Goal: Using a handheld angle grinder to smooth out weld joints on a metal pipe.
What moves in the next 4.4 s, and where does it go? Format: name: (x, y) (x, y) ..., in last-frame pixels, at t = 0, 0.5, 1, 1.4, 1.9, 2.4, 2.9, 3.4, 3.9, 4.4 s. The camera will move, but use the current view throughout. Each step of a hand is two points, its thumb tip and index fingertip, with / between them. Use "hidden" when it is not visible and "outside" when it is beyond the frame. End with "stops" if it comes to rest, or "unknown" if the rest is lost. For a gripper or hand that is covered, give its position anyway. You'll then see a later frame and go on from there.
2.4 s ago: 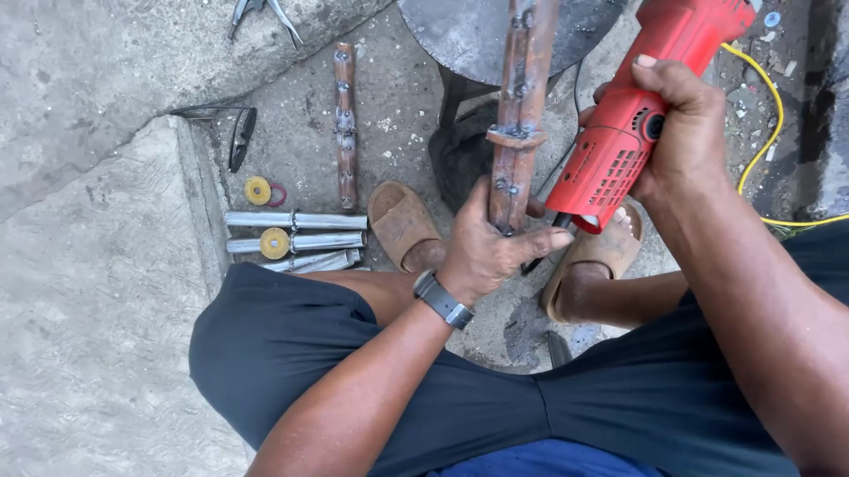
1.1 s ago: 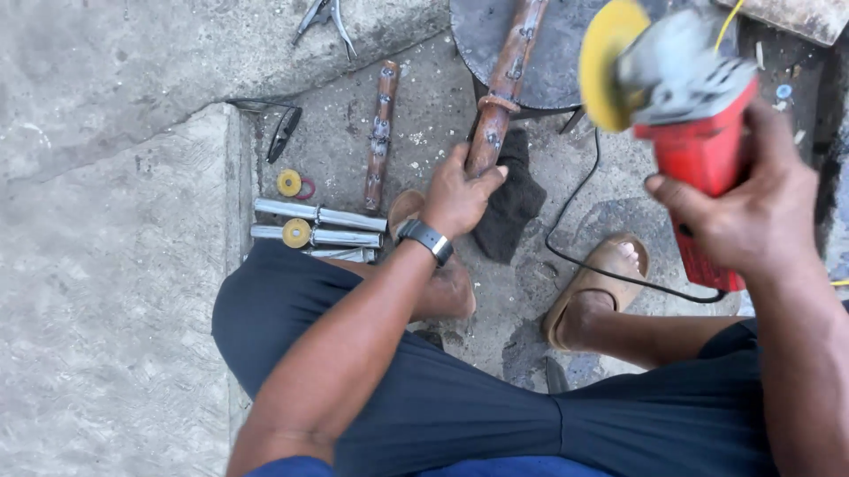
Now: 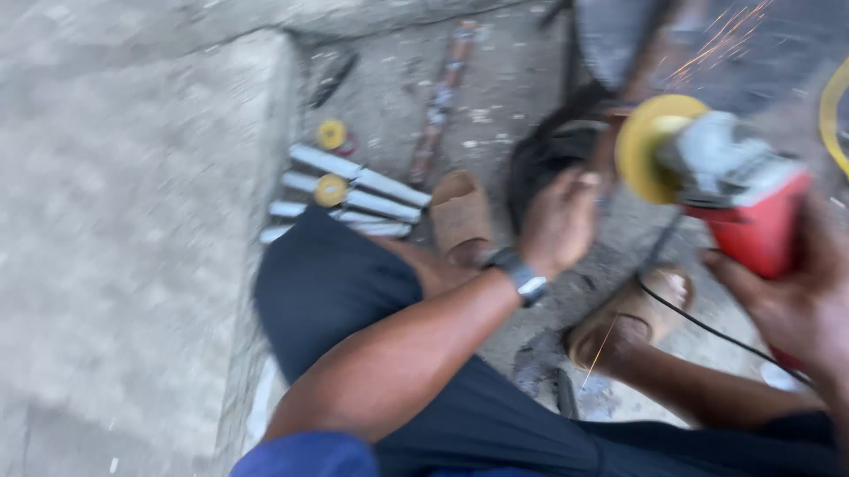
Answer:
red angle grinder with yellow disc: (746, 209) (725, 204) (706, 199) (697, 197) (690, 192) (694, 192) (687, 185) (682, 189) stops
rusty welded pipe with ring collar: (634, 86) (828, 266) (590, 92) (573, 94) (578, 89) (585, 90) (574, 88) stops
left hand: (588, 173)/(601, 188) (834, 273)/(815, 291) (558, 177)/(555, 177) (546, 183)/(547, 185) (550, 185)/(549, 184) (553, 194)/(552, 182) (536, 185)/(552, 195) (542, 188)/(552, 186) (542, 189)/(547, 184) (530, 185)/(553, 202)
right hand: (705, 251)/(767, 175) (687, 245)/(742, 191) (679, 246)/(752, 164) (671, 250)/(758, 160) (665, 249)/(749, 157) (661, 247)/(757, 157) (662, 248)/(745, 151) (660, 250)/(743, 161) (660, 251)/(745, 158) (660, 252)/(739, 162)

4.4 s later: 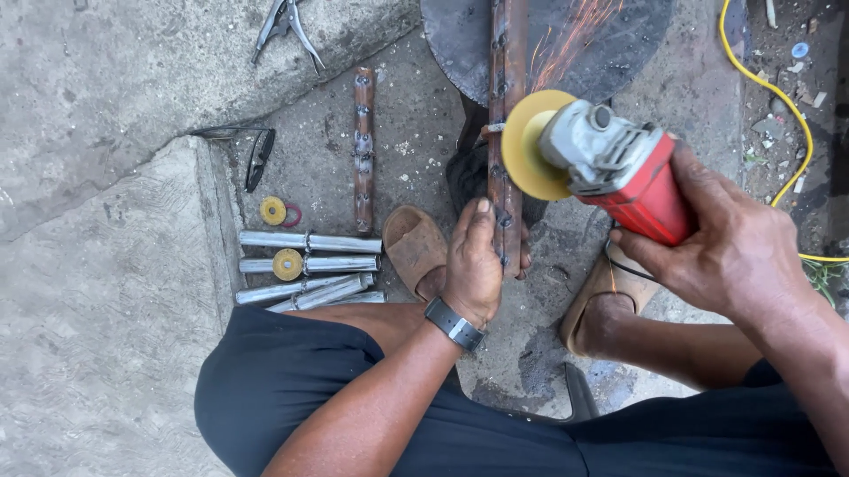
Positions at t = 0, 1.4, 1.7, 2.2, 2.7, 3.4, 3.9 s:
red angle grinder with yellow disc: (633, 183) (634, 184) (662, 182) (651, 186) (649, 187) (641, 183) (627, 178)
left hand: (482, 204)/(510, 215) (488, 205)/(508, 199) (482, 196)/(514, 208) (482, 197)/(513, 203) (489, 203)/(501, 212) (467, 182)/(496, 209) (468, 182)/(494, 211)
right hand: (625, 246)/(679, 145) (624, 243)/(683, 143) (643, 240)/(702, 141) (640, 249)/(707, 153) (641, 243)/(703, 148) (632, 243)/(685, 144) (620, 236)/(675, 139)

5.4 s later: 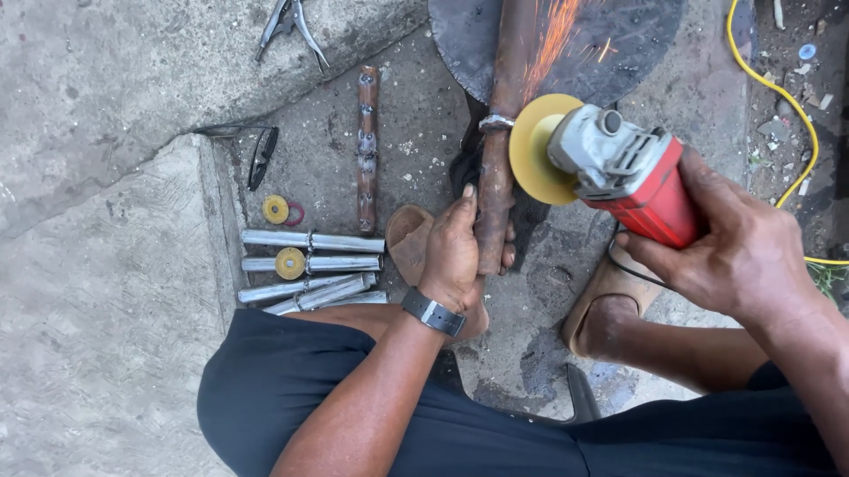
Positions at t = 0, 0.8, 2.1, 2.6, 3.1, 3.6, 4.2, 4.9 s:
red angle grinder with yellow disc: (641, 189) (626, 179) (628, 179) (620, 188) (640, 185) (635, 184) (616, 184) (625, 184)
left hand: (467, 188)/(513, 205) (467, 183)/(505, 200) (460, 184)/(511, 208) (465, 186)/(503, 222) (462, 183)/(498, 206) stops
right hand: (629, 249)/(690, 153) (617, 236)/(671, 141) (624, 240)/(674, 141) (616, 242)/(662, 144) (630, 249)/(691, 152) (627, 246)/(683, 143) (614, 244)/(659, 146) (623, 244)/(675, 144)

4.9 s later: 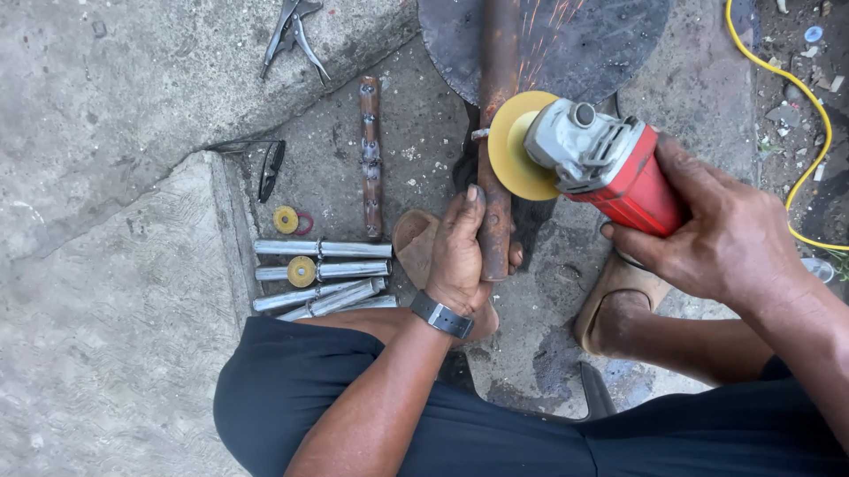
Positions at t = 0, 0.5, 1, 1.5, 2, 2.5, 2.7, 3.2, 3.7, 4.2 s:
red angle grinder with yellow disc: (621, 179) (617, 185) (618, 196) (630, 183) (656, 182) (633, 187) (633, 182) (649, 187) stops
rusty welded pipe with ring collar: (496, 103) (495, 102) (479, 104) (500, 111) (498, 112) (500, 111) (502, 110) (502, 110) (494, 109) (494, 110)
left hand: (474, 189)/(496, 209) (470, 190)/(500, 207) (455, 187)/(498, 206) (468, 192)/(504, 222) (460, 186)/(509, 201) (472, 189)/(503, 211) (473, 189)/(509, 216) (469, 187)/(519, 203) (458, 187)/(517, 205) (459, 187)/(510, 200)
right hand: (621, 239)/(668, 137) (617, 243)/(657, 143) (614, 250)/(652, 154) (628, 243)/(675, 138) (647, 240)/(704, 142) (627, 245)/(673, 141) (628, 239)/(677, 137) (638, 245)/(698, 149) stops

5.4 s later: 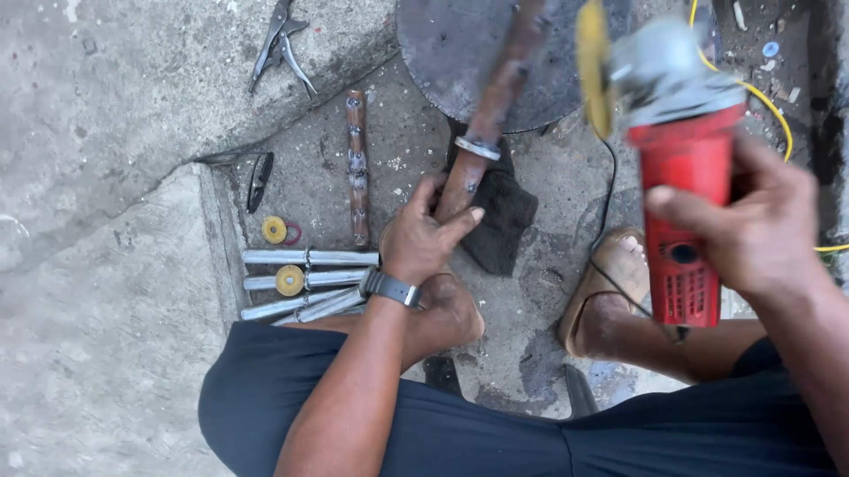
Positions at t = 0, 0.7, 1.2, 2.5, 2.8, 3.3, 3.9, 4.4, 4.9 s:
red angle grinder with yellow disc: (683, 152) (800, 316) (702, 232) (573, 248) (574, 245) (578, 240) (579, 231) (588, 239) (586, 233)
rusty welded pipe with ring collar: (491, 113) (491, 111) (495, 132) stops
left hand: (480, 212)/(453, 191) (427, 155)/(415, 127) (415, 159)/(417, 152) (433, 154)/(426, 163) (434, 151)/(427, 163) (437, 153)/(423, 171) (436, 153)/(422, 171) (434, 154)/(428, 165) (436, 154)/(417, 170)
right hand: (656, 196)/(681, 150) outside/(734, 304) (690, 287)/(695, 233) (552, 270)/(571, 245) (554, 267)/(568, 241) (558, 264)/(574, 239) (559, 259)/(572, 227) (568, 263)/(586, 242) (565, 262)/(582, 233)

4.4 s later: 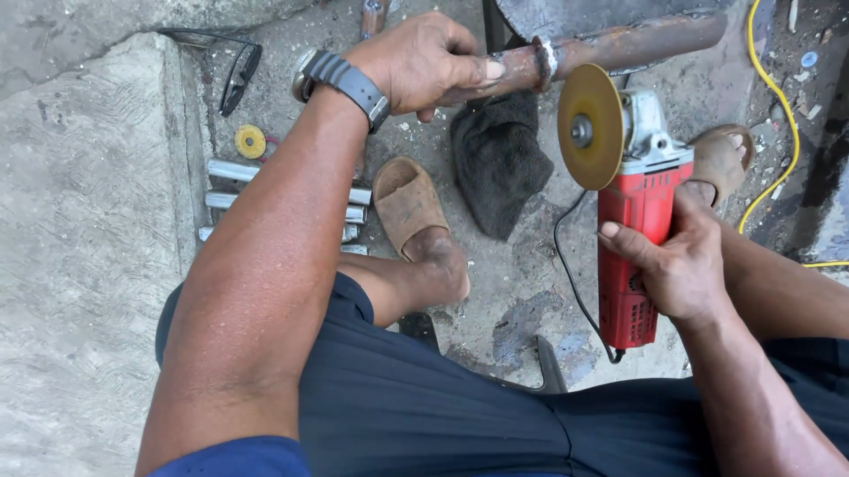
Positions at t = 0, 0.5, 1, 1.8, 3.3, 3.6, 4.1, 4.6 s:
right hand: (608, 227)/(632, 209) (607, 226)/(630, 198) (606, 225)/(628, 203) (604, 224)/(628, 204) (609, 220)/(634, 189) (608, 225)/(630, 202) (608, 224)/(633, 202) (610, 222)/(633, 195)

